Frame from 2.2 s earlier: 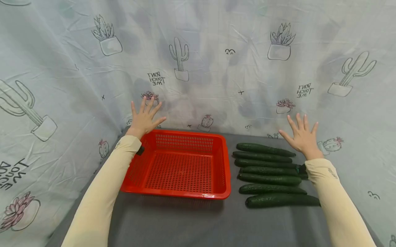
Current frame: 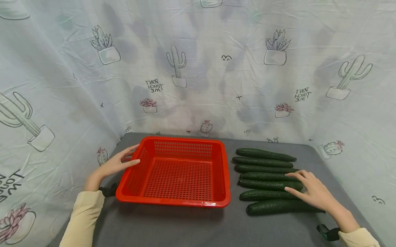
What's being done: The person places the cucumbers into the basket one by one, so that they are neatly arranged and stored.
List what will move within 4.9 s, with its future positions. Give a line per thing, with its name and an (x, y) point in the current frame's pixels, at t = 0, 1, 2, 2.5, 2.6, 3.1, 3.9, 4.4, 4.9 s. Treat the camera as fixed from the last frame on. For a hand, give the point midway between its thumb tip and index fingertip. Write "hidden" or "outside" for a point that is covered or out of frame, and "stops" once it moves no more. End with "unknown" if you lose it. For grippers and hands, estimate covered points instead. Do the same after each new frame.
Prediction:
dark green cucumber: (285, 207) (285, 207) (286, 206) (289, 201) (287, 199) (280, 186) (257, 165) (247, 159) (235, 155)
right hand: (286, 184) (283, 209) (284, 209) (286, 204) (285, 201) (277, 188) (257, 169) (244, 161) (229, 157)

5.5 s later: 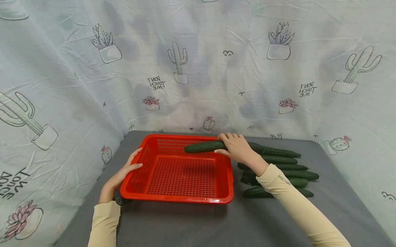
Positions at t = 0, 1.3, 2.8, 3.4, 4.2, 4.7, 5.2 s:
dark green cucumber: (222, 145) (194, 146) (187, 157) stops
right hand: (215, 147) (186, 145) (181, 157) (183, 157) (182, 152) (187, 151) (198, 151)

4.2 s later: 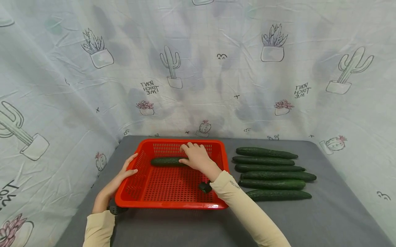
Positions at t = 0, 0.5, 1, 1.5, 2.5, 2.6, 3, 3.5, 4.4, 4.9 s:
right hand: (177, 157) (182, 156) (194, 155) (210, 157) (250, 172) (252, 174) (259, 184) (267, 195) (267, 199) (266, 195)

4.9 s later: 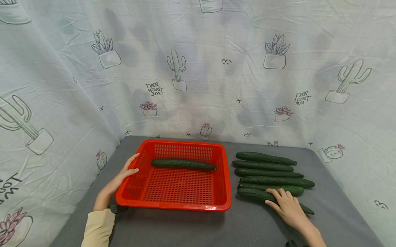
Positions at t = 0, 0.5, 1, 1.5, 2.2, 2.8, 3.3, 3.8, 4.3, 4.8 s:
dark green cucumber: (275, 198) (275, 190) (276, 179) (267, 169) (248, 158) (229, 152) (215, 150) (202, 150) (189, 150) (184, 154)
right hand: (264, 199) (264, 190) (266, 179) (257, 170) (237, 159) (220, 153) (205, 150) (191, 150) (178, 151) (173, 154)

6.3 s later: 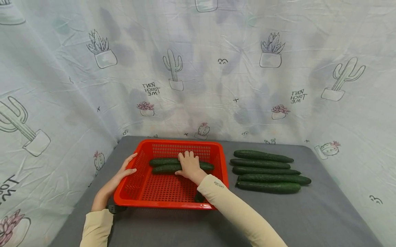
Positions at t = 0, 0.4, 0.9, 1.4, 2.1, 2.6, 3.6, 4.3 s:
right hand: (175, 168) (177, 167) (179, 163) (179, 155) (184, 145) (194, 148) (221, 164) (242, 177)

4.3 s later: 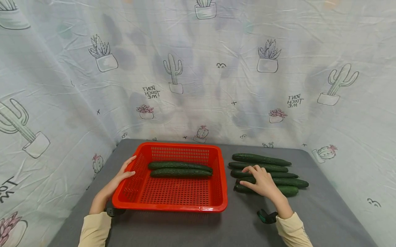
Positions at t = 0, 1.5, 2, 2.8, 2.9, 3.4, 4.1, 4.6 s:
green cucumber with lighter end: (266, 190) (266, 190) (267, 190) (266, 183) (266, 181) (263, 173) (249, 162) (235, 160)
right hand: (241, 180) (260, 193) (260, 191) (258, 183) (258, 182) (255, 174) (242, 164) (226, 161)

